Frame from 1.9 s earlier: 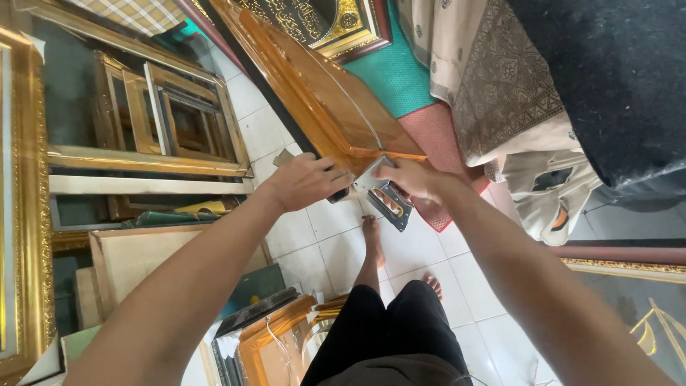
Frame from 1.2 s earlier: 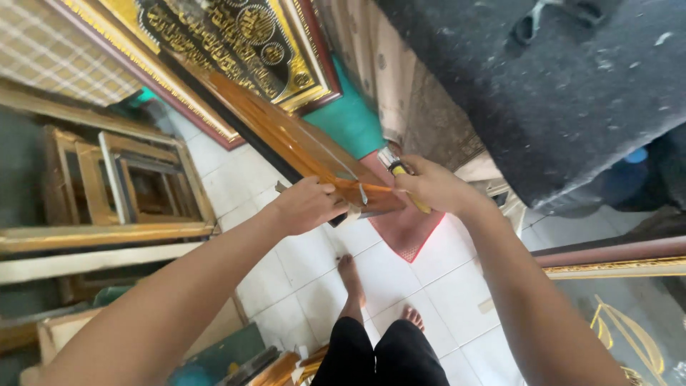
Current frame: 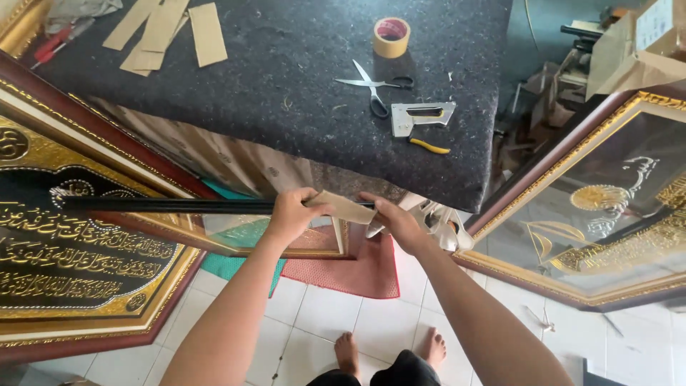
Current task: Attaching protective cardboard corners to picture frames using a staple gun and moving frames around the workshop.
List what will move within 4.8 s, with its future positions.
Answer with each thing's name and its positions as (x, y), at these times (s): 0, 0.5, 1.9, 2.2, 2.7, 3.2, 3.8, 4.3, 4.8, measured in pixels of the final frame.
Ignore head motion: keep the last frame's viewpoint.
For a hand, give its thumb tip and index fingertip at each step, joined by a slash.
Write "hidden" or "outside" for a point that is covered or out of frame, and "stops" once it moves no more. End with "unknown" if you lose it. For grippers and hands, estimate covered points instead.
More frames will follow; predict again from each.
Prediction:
large black-edged picture frame with wooden back: (247, 223) (242, 213) (225, 245) (240, 242) (213, 248) (248, 273) (254, 298) (243, 298) (237, 299)
silver staple gun with yellow handle: (420, 119) (420, 119) (420, 119) (420, 119) (423, 133) (381, 280) (361, 314) (352, 305) (342, 312)
brown cardboard strip: (341, 207) (352, 200) (348, 248) (352, 252) (348, 273) (345, 310) (337, 348) (336, 343) (329, 341)
left hand: (333, 207)/(323, 206) (339, 182)/(335, 184) (328, 262)/(332, 240) (330, 261)/(332, 242) (325, 279)/(331, 264) (321, 307)/(329, 300) (318, 335)/(322, 336) (313, 342)/(319, 334) (304, 341)/(304, 330)
right hand: (377, 200)/(362, 190) (373, 208)/(365, 212) (341, 260)/(346, 238) (354, 244)/(364, 236) (419, 163)/(421, 132) (384, 282)/(374, 279) (341, 305)/(343, 313) (339, 297)/(339, 303) (315, 301)/(329, 319)

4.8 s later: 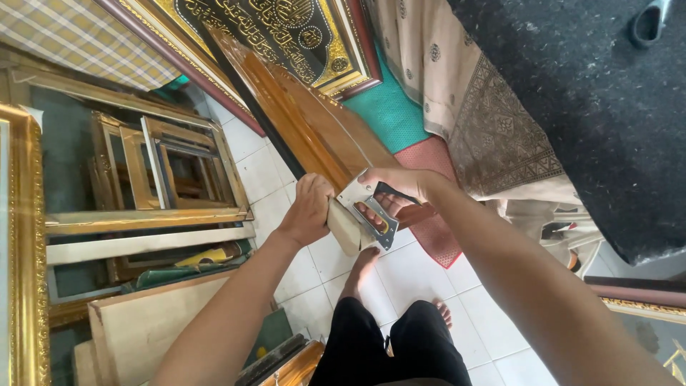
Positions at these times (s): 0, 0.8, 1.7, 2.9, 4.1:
large black-edged picture frame with wooden back: (305, 129) (314, 130) (348, 82) (418, 97) (428, 84)
silver staple gun with yellow handle: (371, 211) (411, 197) (655, 88) (663, 84) (663, 84)
brown cardboard strip: (345, 226) (352, 225) (434, 162) (568, 170) (488, 53)
left hand: (329, 208)/(334, 199) (329, 209)/(339, 197) (412, 163)/(443, 141) (410, 35)/(428, 40) outside
right hand: (357, 181)/(358, 208) (390, 180)/(404, 201) (590, 112)/(643, 71) (503, 160)/(515, 147) outside

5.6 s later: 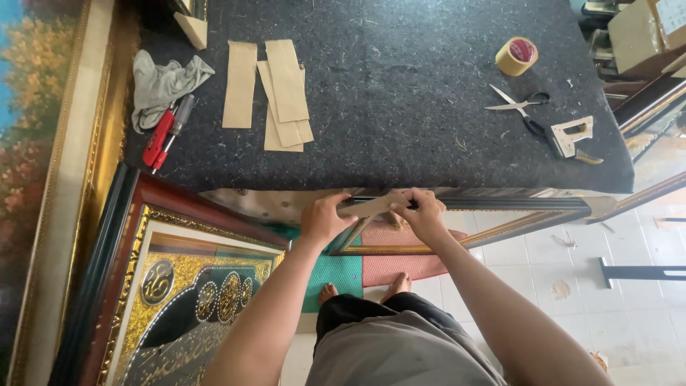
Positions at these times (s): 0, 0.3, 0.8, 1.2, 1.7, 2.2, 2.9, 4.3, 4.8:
large black-edged picture frame with wooden back: (450, 223) (450, 223) (450, 223) (450, 223) (450, 223) (459, 230) (446, 228) (474, 318) (465, 324)
silver staple gun with yellow handle: (572, 137) (572, 137) (572, 137) (572, 137) (572, 137) (572, 137) (563, 133) (432, 345) (434, 331)
brown cardboard strip: (371, 206) (373, 202) (375, 197) (377, 196) (363, 207) (372, 214) (356, 213) (374, 357) (375, 371)
left hand: (354, 219)/(349, 198) (356, 215)/(352, 192) (356, 207)/(349, 189) (353, 217)/(349, 198) (357, 221)/(350, 205) (357, 222)/(370, 207) (354, 228)/(361, 212) (363, 361)/(378, 359) (362, 376)/(376, 380)
right hand: (391, 206)/(402, 202) (383, 202)/(395, 199) (374, 239)/(372, 227) (363, 233)/(360, 204) (372, 220)/(369, 193) (374, 228)/(379, 199) (572, 156)/(564, 133) (406, 333)/(423, 351) (419, 336)/(414, 328)

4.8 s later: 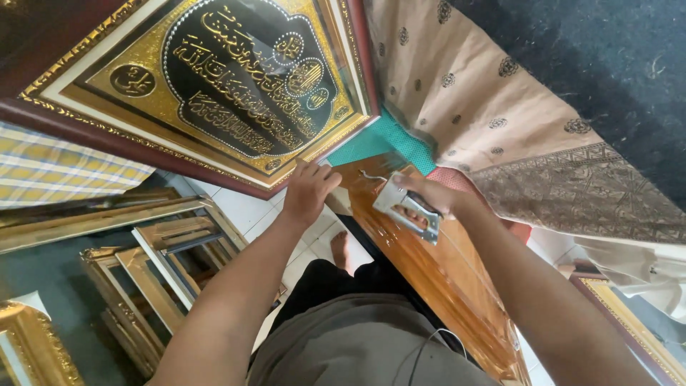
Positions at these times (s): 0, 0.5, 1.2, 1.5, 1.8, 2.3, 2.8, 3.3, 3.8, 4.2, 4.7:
large black-edged picture frame with wooden back: (439, 263) (431, 255) (436, 246) (480, 226) (533, 212) (535, 191) (503, 163) (464, 115) (473, 138) (476, 150) (504, 170)
silver staple gun with yellow handle: (408, 208) (366, 200) (417, 178) (455, 116) (642, 46) outside stops
brown cardboard strip: (338, 198) (334, 200) (340, 189) (381, 148) (422, 116) (453, 93) (409, 69) (399, 66) (408, 78) (408, 83) (416, 80)
left hand: (325, 176)/(330, 186) (325, 181)/(328, 188) (329, 169)/(339, 162) (366, 133)/(377, 132) (413, 92)/(416, 98) (439, 73)/(443, 77) (396, 76)/(377, 56) (376, 4)/(396, 17) (439, 47)/(445, 71) (409, 64)/(411, 77) (417, 90)/(417, 88)
right hand: (392, 184)/(396, 187) (353, 181)/(358, 196) (408, 147)/(417, 167) (450, 131)/(460, 129) (605, 78)/(649, 48) (592, 60)/(596, 40) (413, 58)/(429, 61) (397, 61)/(413, 73) (382, 65)/(420, 64) (392, 70)/(417, 77) (415, 64)/(426, 53)

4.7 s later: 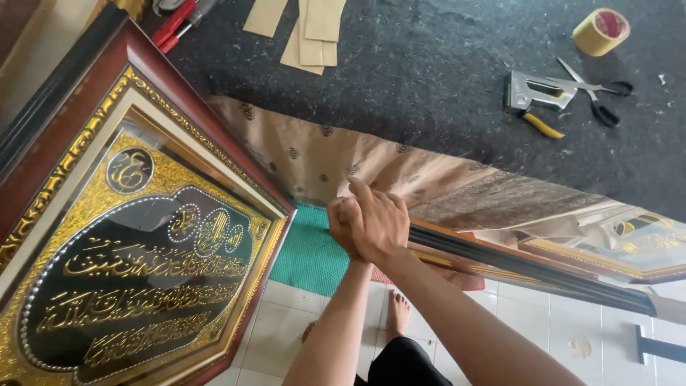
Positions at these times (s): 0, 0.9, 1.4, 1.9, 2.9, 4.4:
large black-edged picture frame with wooden back: (498, 261) (504, 263) (470, 303) (443, 326) (431, 349) (513, 218)
silver staple gun with yellow handle: (538, 94) (499, 103) (382, 278) (376, 303) (344, 304) (520, 94)
brown cardboard strip: (349, 204) (366, 233) (345, 304) (336, 341) (322, 360) (396, 157)
left hand: (351, 206)/(347, 203) (321, 228)/(354, 221) (297, 298)/(329, 284) (288, 332)/(321, 321) (257, 364)/(277, 318) (495, 196)/(468, 167)
right hand: (352, 201)/(350, 183) (513, 113)/(505, 113) (369, 246)/(385, 264) (355, 297)/(365, 300) (315, 298)/(332, 302) (510, 196)/(510, 182)

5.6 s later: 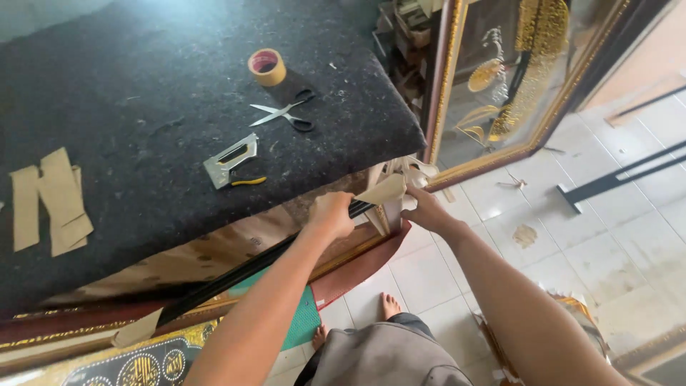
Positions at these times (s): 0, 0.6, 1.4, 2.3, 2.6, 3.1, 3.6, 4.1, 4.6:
large black-edged picture frame with wooden back: (284, 268) (264, 272) (328, 252) (327, 246) (335, 247) (329, 253) (351, 252) (377, 237) (327, 249)
brown cardboard strip: (384, 192) (302, 168) (316, 206) (257, 229) (239, 259) (181, 288) (190, 311) hidden hidden
brown cardboard strip: (137, 329) outside (168, 328) hidden hidden hidden hidden hidden hidden
left hand: (347, 221)/(352, 210) (264, 230)/(265, 213) (298, 246)/(300, 215) (332, 216)/(331, 196) (366, 219)/(367, 222) (373, 225)/(373, 228) (323, 252)/(328, 239) (331, 260)/(327, 250) (307, 230)/(303, 210)
right hand: (398, 213)/(395, 189) (360, 188)/(349, 175) (374, 207)/(366, 182) (344, 225)/(339, 202) (384, 231)/(380, 214) (416, 225)/(409, 216) (430, 203)/(440, 186) (409, 199)/(399, 200) (298, 212)/(294, 213)

